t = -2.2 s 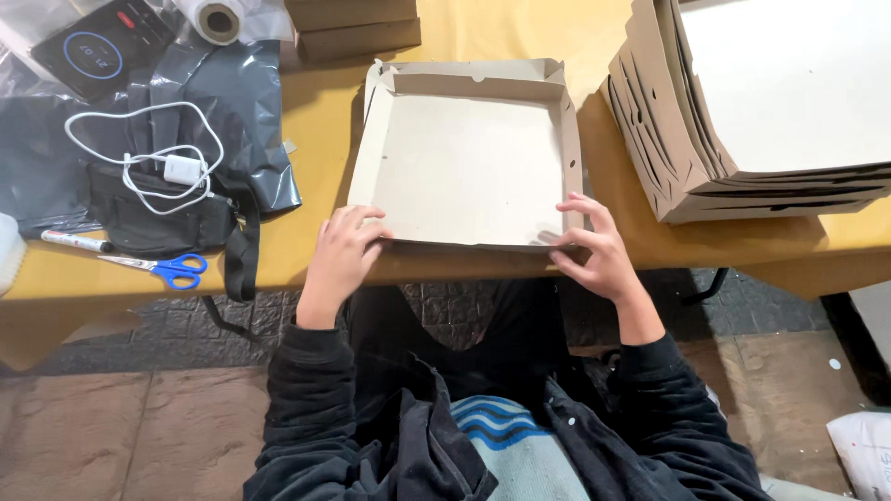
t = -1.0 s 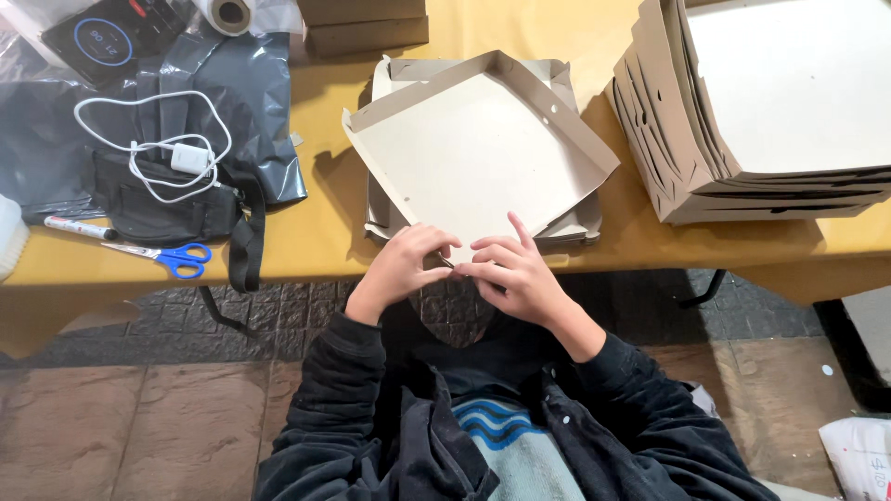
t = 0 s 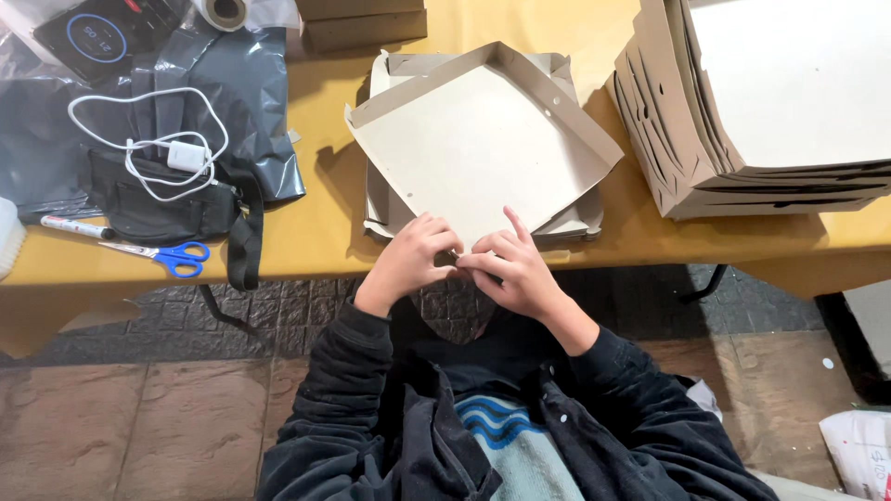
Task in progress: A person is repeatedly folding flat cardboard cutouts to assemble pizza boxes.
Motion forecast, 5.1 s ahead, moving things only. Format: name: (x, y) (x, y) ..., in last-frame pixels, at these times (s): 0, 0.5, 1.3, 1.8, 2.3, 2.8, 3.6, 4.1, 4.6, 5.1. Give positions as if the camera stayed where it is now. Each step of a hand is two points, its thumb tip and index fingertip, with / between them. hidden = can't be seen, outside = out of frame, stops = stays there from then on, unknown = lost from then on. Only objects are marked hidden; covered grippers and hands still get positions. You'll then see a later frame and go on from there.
cardboard pizza box tray: (482, 150) (476, 169) (477, 163) (490, 154) (490, 150) (492, 148) (483, 168) (482, 168) (487, 153) (643, 84)
left hand: (466, 273)/(455, 254) (415, 244)/(414, 233) (429, 275)/(429, 270) (484, 285)/(481, 255) (486, 285)/(478, 239) (488, 285)/(476, 245) (419, 243)/(415, 234) (413, 260)/(401, 251) (410, 263)/(402, 253) (544, 209)/(540, 203)
right hand: (471, 266)/(460, 264) (494, 281)/(493, 270) (572, 226)/(567, 214) (489, 269)/(477, 264) (482, 276)/(477, 277) (479, 259)/(471, 251) (520, 277)/(522, 262) (583, 239)/(581, 233) (612, 214)/(605, 213) (706, 211)/(777, 182)

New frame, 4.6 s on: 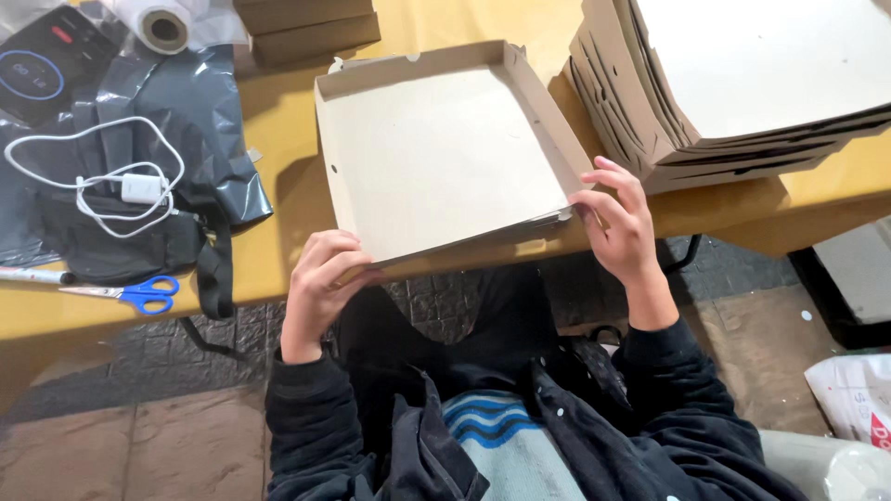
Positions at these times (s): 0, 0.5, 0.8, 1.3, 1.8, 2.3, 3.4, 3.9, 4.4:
cardboard pizza box tray: (445, 153) (586, 70) (705, 42) (780, 34) (755, 48) (767, 64) stops
cardboard pizza box tray: (418, 149) (418, 149) (418, 149) (418, 149) (418, 149) (418, 149) (435, 143) stops
left hand: (383, 271)/(374, 262) (509, 203)/(502, 198) (631, 152)/(618, 141) (736, 121)/(719, 110) (709, 137)/(692, 134) (620, 148)/(626, 129) (506, 203)/(505, 203) (508, 193)/(507, 194) (511, 198)/(510, 200)
right hand: (578, 200)/(571, 199) (666, 188)/(728, 153) (659, 209)/(695, 174) (653, 216)/(678, 188) (617, 214)/(625, 193) (559, 218)/(563, 202) (574, 201)/(559, 185) (556, 181)/(557, 177) (543, 189)/(553, 182)

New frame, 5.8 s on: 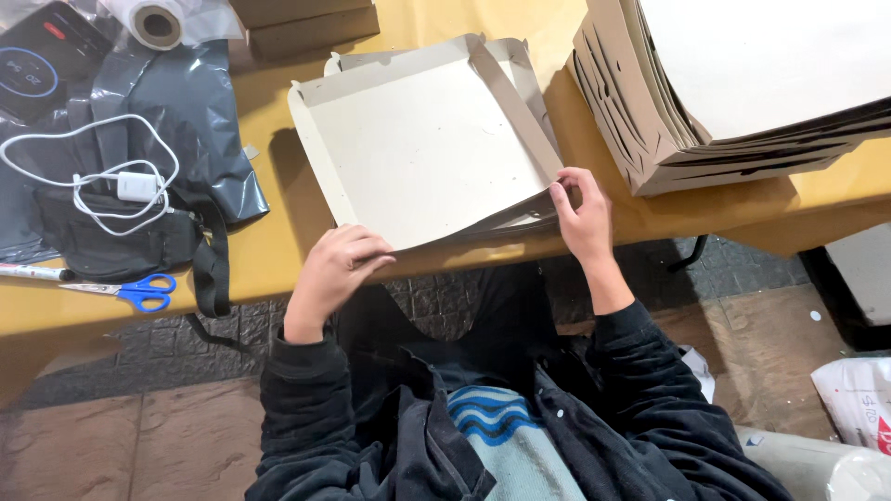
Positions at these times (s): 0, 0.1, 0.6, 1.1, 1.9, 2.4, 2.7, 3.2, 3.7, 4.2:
cardboard pizza box tray: (422, 145) (424, 148) (429, 145) (429, 138) (429, 132) (441, 152) (458, 156) (443, 156) (429, 147) (428, 147)
left hand: (393, 257)/(394, 255) (407, 270)/(405, 265) (469, 272)/(475, 266) (475, 264)/(482, 233) (470, 259)/(471, 237) (381, 237)/(385, 229) (368, 244)/(373, 244) (433, 286)/(434, 280) (454, 268)/(456, 260) (457, 269)/(453, 250)
right hand: (553, 185)/(558, 174) (552, 185)/(560, 170) (531, 201)/(539, 178) (490, 261)/(476, 260) (473, 250)/(473, 239) (500, 255)/(500, 252) (547, 245)/(547, 240) (531, 210)/(532, 193) (472, 258)/(466, 249) (466, 271)/(457, 268)

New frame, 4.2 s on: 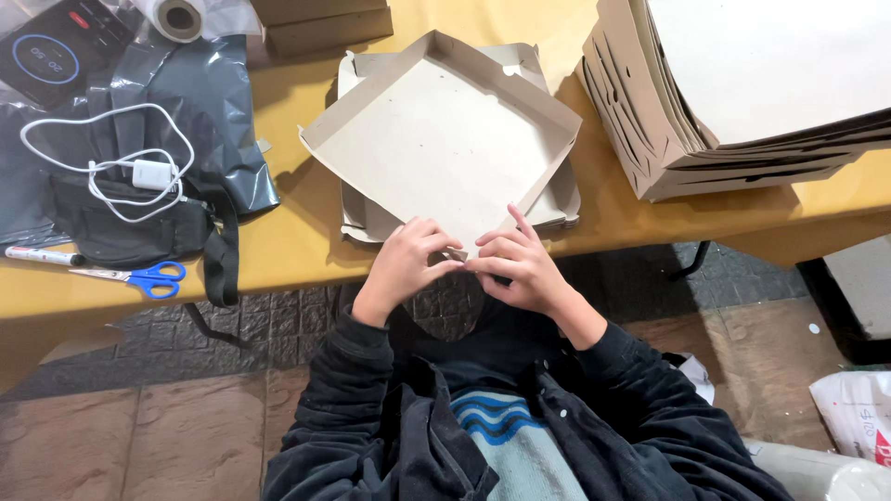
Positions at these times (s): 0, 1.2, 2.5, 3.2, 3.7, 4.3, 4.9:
cardboard pizza box tray: (441, 147) (445, 156) (453, 162) (455, 150) (456, 149) (459, 139) (489, 81)
left hand: (465, 269)/(461, 250) (435, 257)/(435, 248) (450, 295)/(455, 283) (470, 275)/(466, 258) (477, 288)/(470, 262) (465, 258)/(457, 250) (487, 225)/(478, 218)
right hand: (474, 270)/(466, 268) (489, 265)/(488, 256) (535, 213)/(540, 193) (481, 274)/(466, 269) (474, 270)/(467, 266) (483, 251)/(481, 244) (529, 245)/(529, 233)

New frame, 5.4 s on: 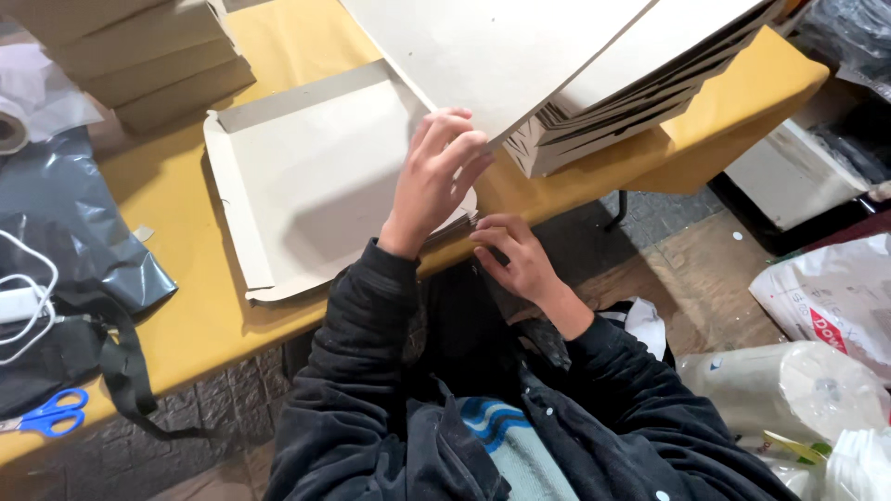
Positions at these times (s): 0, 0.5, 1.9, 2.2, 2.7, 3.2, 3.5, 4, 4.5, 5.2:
cardboard pizza box tray: (494, 42) (596, 12) (618, 5) outside outside outside outside outside hidden hidden
stack of folded pizza boxes: (633, 90) (633, 90) (616, 51) (647, 27) outside outside outside (671, 2) stops
left hand: (495, 153)/(486, 146) (546, 102)/(542, 91) (526, 52)/(496, 51) (576, 33)/(537, 33) outside/(593, 2) outside outside (595, 40)/(572, 38) (521, 126)/(514, 99) (426, 165)/(423, 158)
right hand: (475, 249)/(470, 234) (503, 237)/(497, 224) (552, 161)/(569, 142) (584, 137)/(606, 117) (635, 85)/(662, 72) (662, 61)/(692, 50) (665, 66)/(692, 54) (576, 88)/(599, 48) (422, 173)/(396, 164) (316, 304)/(268, 333)

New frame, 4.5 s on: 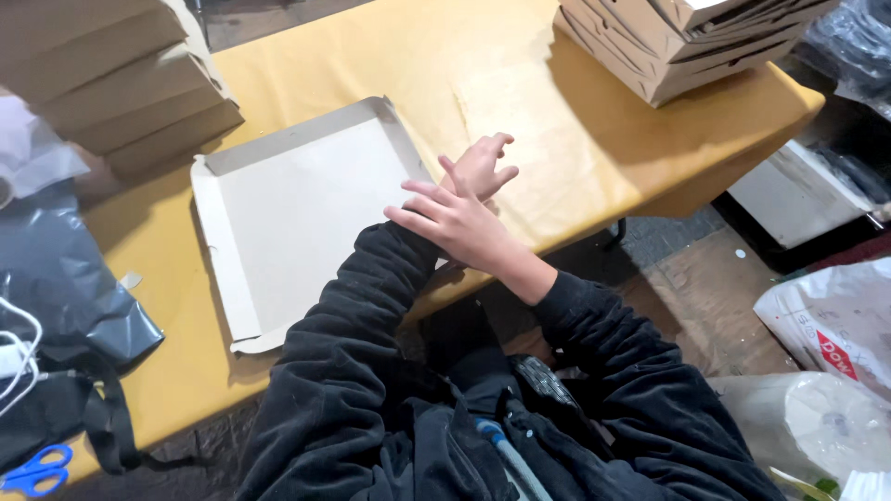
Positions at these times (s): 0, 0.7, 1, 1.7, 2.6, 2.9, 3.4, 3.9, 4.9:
cardboard pizza box tray: (309, 216) (309, 216) (309, 216) (336, 202) (333, 206) (334, 204) (337, 203) (315, 214) (318, 212)
left hand: (517, 165)/(511, 138) (417, 207)/(415, 199) (397, 286)/(391, 264) (366, 278)/(377, 266) (374, 268)/(379, 263) (379, 269)/(383, 263) (296, 311)/(293, 304) (295, 339)/(296, 337) (376, 329)/(365, 312)
right hand: (412, 218)/(385, 209) (298, 347)/(246, 378) (294, 392)/(249, 395) (426, 225)/(423, 204) (448, 225)/(461, 214) (444, 231)/(458, 218) (455, 228)/(463, 219) (454, 224)/(461, 211) (384, 329)/(365, 334)

